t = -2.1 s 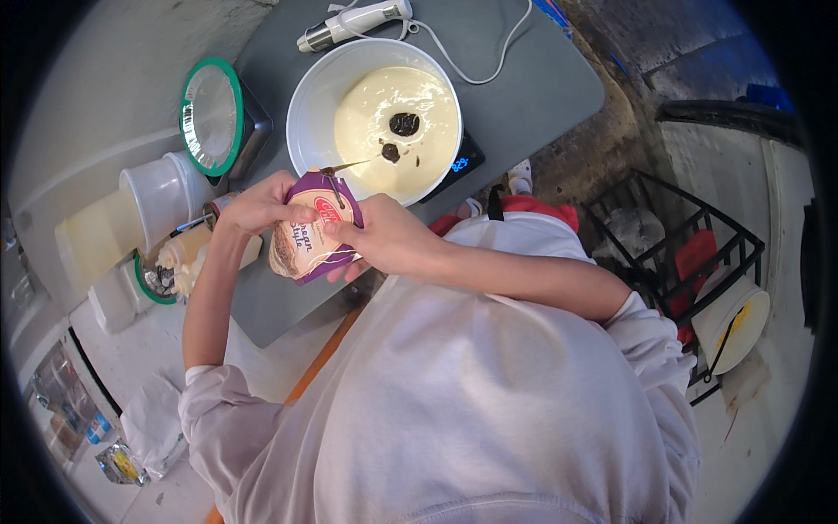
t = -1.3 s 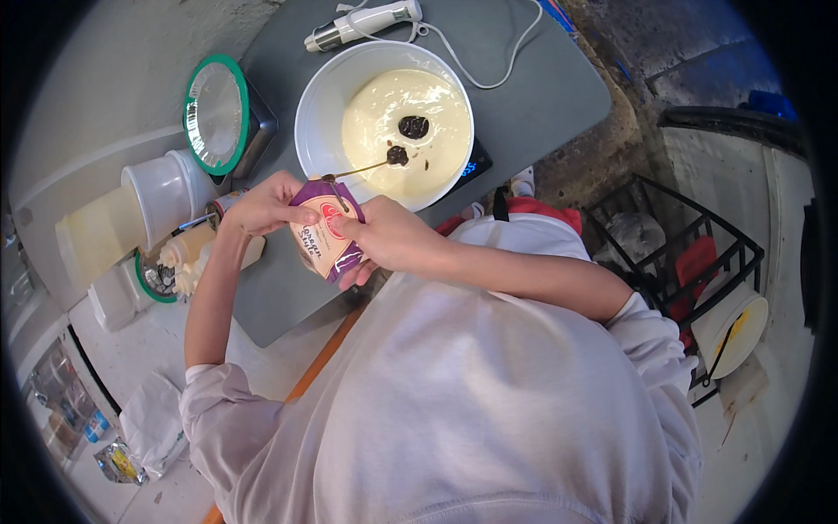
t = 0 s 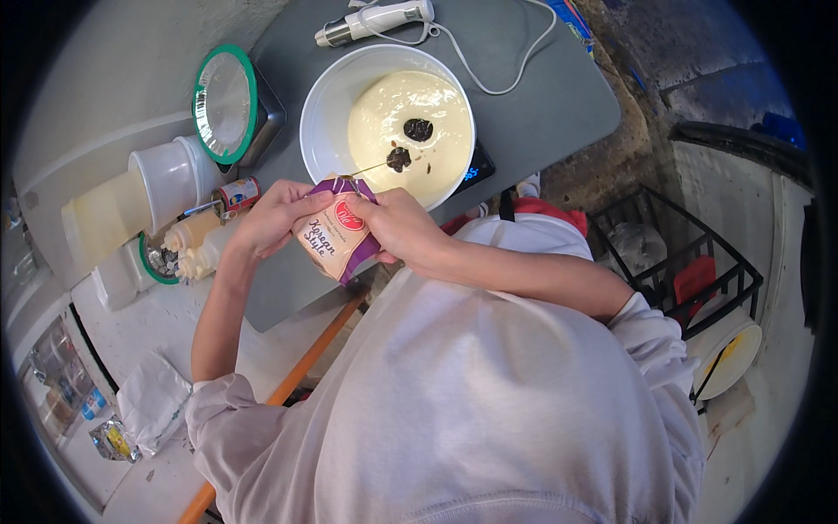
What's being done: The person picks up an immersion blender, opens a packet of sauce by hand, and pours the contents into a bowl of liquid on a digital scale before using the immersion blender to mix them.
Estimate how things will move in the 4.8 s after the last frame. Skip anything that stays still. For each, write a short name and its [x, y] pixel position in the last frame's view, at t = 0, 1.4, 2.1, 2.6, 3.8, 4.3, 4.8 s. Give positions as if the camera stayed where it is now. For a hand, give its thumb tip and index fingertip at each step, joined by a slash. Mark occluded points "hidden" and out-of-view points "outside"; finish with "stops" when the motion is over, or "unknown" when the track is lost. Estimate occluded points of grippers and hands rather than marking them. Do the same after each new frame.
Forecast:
purple Korean Style sauce pouch: [337, 229] [341, 233] [317, 239] [344, 217] [362, 236] [356, 237] [349, 233]
left hand: [333, 193]/[342, 205] [338, 194]/[333, 210] [293, 199]/[311, 217] [333, 257]/[334, 221] [356, 245]/[363, 218] [345, 240]/[359, 202] [350, 228]/[358, 210]
right hand: [349, 198]/[347, 224] [350, 196]/[352, 227] [339, 258]/[336, 261] [362, 270]/[376, 265] [369, 247]/[375, 245] [368, 238]/[372, 244] [363, 233]/[360, 220]

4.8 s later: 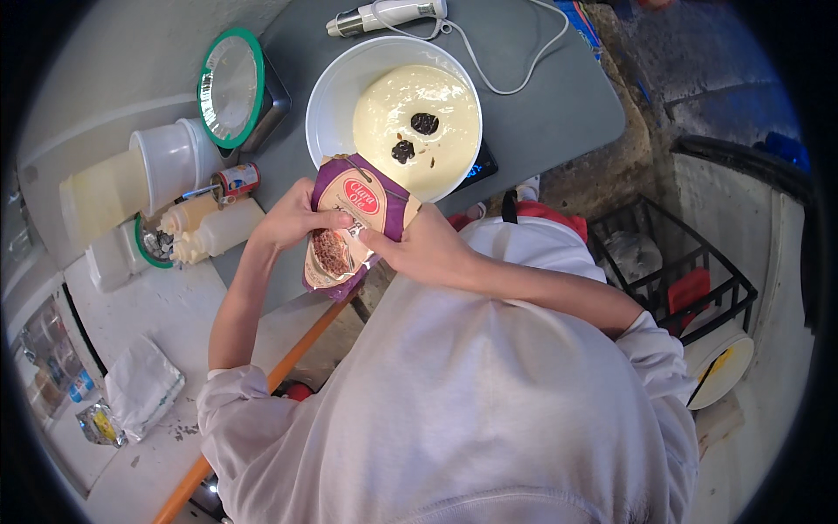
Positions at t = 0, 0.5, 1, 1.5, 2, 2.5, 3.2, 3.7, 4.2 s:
purple Korean Style sauce pouch: [350, 223] [330, 223] [340, 220] [337, 223] [327, 221] [321, 215] [331, 220] stops
left hand: [351, 218]/[359, 201] [332, 208]/[345, 196] [348, 214]/[355, 196] [331, 211]/[337, 213] [345, 192]/[347, 198] [334, 187]/[334, 198] [329, 194]/[338, 200] [345, 185]/[345, 195] [350, 176]/[339, 201]
right hand: [364, 222]/[361, 210] [368, 218]/[373, 230] [368, 218]/[378, 240] [366, 214]/[374, 239] [355, 206]/[356, 224] [348, 193]/[355, 219] [352, 206]/[357, 230] [354, 191]/[360, 219] [358, 181]/[364, 216]

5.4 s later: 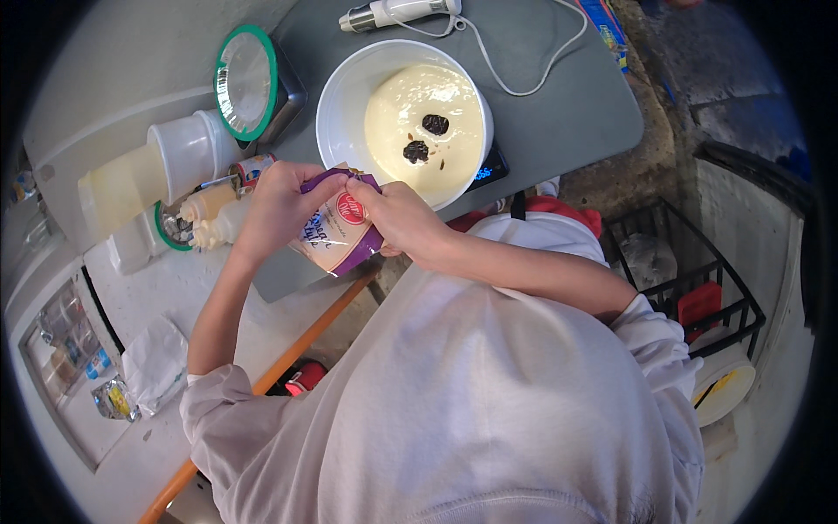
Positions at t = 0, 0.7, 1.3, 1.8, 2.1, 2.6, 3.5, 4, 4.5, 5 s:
purple Korean Style sauce pouch: [335, 224] [338, 226] [277, 243] [356, 172] [352, 185] [388, 168] [401, 254] [370, 252] [352, 246] [353, 237]
left hand: [343, 180]/[333, 187] [342, 183]/[330, 189] [234, 219]/[255, 204] [424, 279]/[400, 233] [437, 280]/[412, 236] [463, 300]/[425, 236] [417, 281]/[402, 247] [363, 265]/[367, 242] [351, 258]/[365, 216] [348, 238]/[366, 202]
right hand: [358, 190]/[363, 223] [353, 193]/[364, 224] [341, 312]/[328, 248] [413, 262]/[403, 228] [421, 273]/[407, 216] [432, 261]/[418, 229] [430, 280]/[427, 254] [375, 283]/[373, 257] [367, 262]/[378, 266] [366, 244]/[367, 242]

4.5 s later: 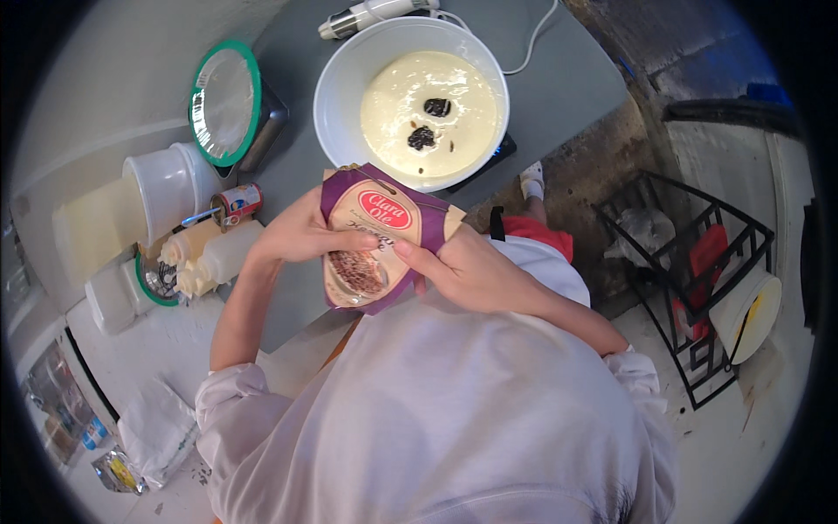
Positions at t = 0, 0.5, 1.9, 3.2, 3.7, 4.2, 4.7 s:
purple Korean Style sauce pouch: [377, 236] [380, 221] [358, 212] [339, 199] [342, 196] stops
left hand: [379, 248]/[385, 203] [374, 222]/[383, 188] [359, 195]/[361, 203] [340, 164]/[351, 175] [345, 158]/[352, 175] [360, 153]/[354, 174] [356, 149]/[351, 163]
right hand: [401, 247]/[409, 257] [404, 217]/[398, 223] [374, 194]/[382, 230] [361, 164]/[349, 184] [361, 161]/[351, 185] [368, 153]/[367, 198] [365, 156]/[350, 190]

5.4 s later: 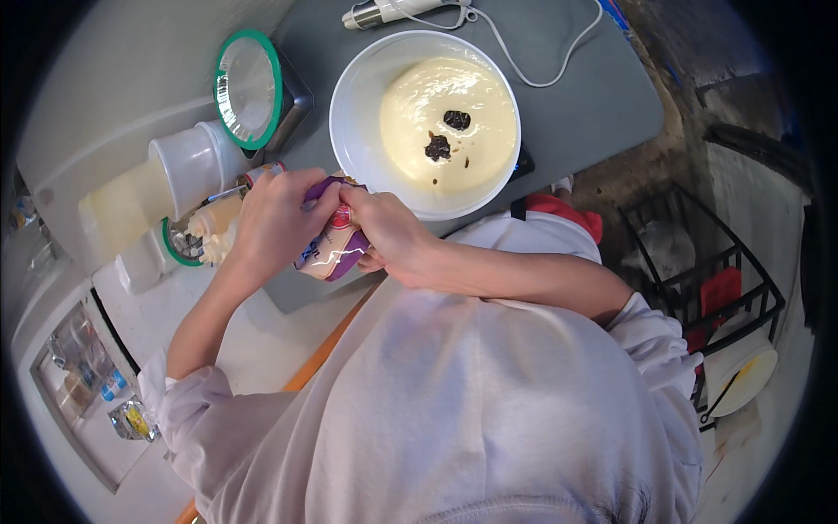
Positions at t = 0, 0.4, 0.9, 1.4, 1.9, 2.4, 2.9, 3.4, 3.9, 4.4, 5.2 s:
purple Korean Style sauce pouch: [334, 233] [338, 222] [341, 219] [321, 249] [303, 252] [242, 210] [220, 249] [198, 291] [30, 305] [26, 216] hidden
left hand: [334, 187]/[321, 192] [348, 177]/[339, 176] [348, 173]/[341, 168] [307, 199]/[300, 195] [295, 265]/[286, 238] [365, 225]/[321, 190] [318, 250]/[275, 217] [251, 276]/[234, 256] [43, 281]/[40, 281] [40, 201]/[43, 211] [75, 254]/[69, 245]
right hand: [347, 192]/[351, 228] [359, 181]/[348, 216] [364, 177]/[353, 217] [332, 193]/[344, 241] [267, 284]/[299, 238] [141, 255]/[135, 211] [147, 275]/[133, 275] [150, 309]/[144, 313] [55, 327]/[39, 327] unknown

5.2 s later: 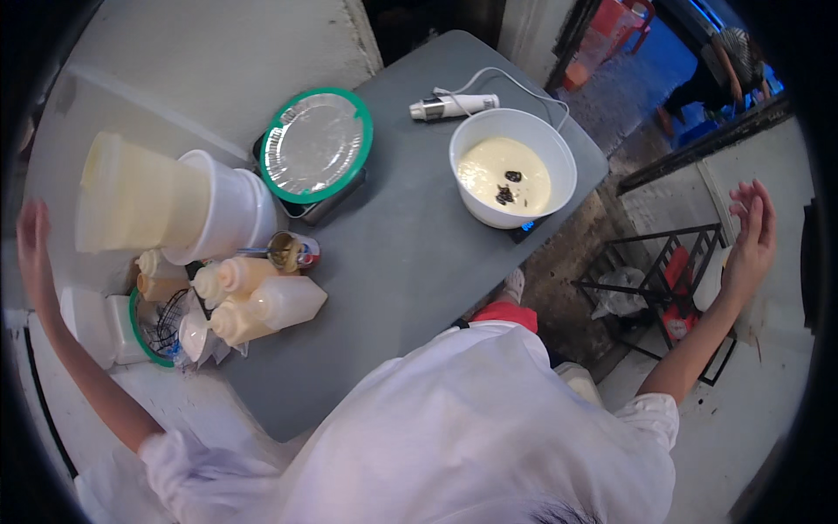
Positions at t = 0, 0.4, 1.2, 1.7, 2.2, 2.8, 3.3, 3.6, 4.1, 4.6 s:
white plastic bowl of creamy mixture: [512, 166] [512, 166] [567, 138] [662, 138] [661, 109] [687, 76] [736, 92] [754, 121] [759, 138] [754, 92]
white immersion blender with cord: [454, 106] [454, 106] [454, 106] [444, 111] [422, 130] [610, 43] [658, 32] [670, 47] [670, 36] [679, 29]
left hand: [40, 213]/[35, 202] [362, 262]/[368, 258] [514, 151]/[500, 158] [450, 88]/[418, 131] [409, 117]/[406, 124] [614, 54]/[596, 37] [658, 36]/[655, 30] [669, 51]/[665, 44] [671, 43]/[665, 35] [680, 30]/[667, 19]
right hand: [758, 200]/[751, 179] [604, 118]/[594, 121] [610, 137]/[599, 137] [697, 176]/[695, 175] [690, 142]/[685, 142] [698, 109]/[695, 108] [733, 111]/[732, 113] [749, 135]/[747, 137] [756, 153]/[753, 154] [716, 61]/[715, 64]

